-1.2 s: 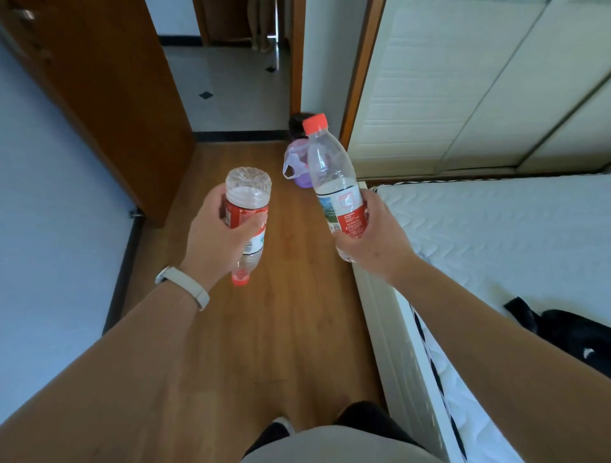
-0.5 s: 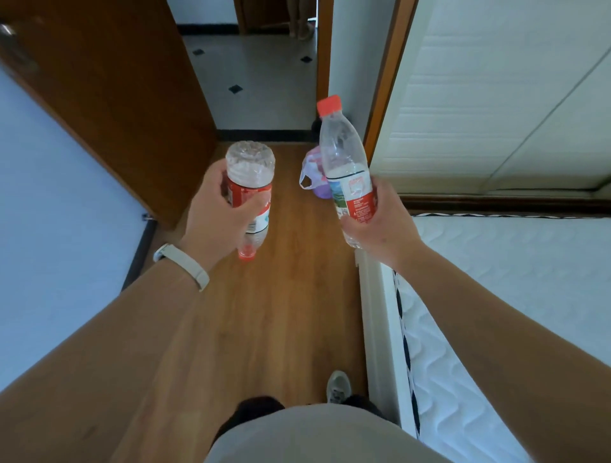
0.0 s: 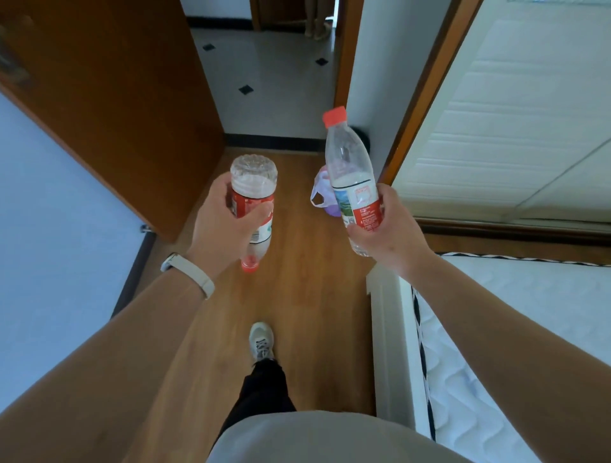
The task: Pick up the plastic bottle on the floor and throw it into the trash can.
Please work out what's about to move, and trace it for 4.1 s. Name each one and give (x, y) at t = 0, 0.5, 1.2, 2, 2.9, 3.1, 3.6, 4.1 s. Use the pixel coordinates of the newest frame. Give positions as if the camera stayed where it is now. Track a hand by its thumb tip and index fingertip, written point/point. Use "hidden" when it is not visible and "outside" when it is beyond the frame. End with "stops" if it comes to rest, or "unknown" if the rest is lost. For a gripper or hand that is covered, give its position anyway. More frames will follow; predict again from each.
clear plastic bottle with red cap: (253, 208) (201, 106) (242, 46) (254, 9) (295, 5) (319, 12) (344, 48) (351, 106)
clear plastic bottle with red cap: (353, 183) (281, 99) (300, 46) (309, 21) (334, 27) (351, 32) (362, 67) (360, 118)
left hand: (268, 198)/(242, 169) (211, 98)/(197, 78) (251, 42)/(241, 25) (262, 6)/outside (300, 5)/outside (322, 14)/(324, 8) (346, 50)/(349, 44) (352, 108)/(355, 104)
right hand: (343, 222)/(366, 182) (271, 130)/(292, 99) (294, 70)/(307, 52) (298, 36)/(315, 27) (319, 35)/(337, 34) (337, 38)/(353, 39) (347, 68)/(360, 73) (348, 117)/(359, 123)

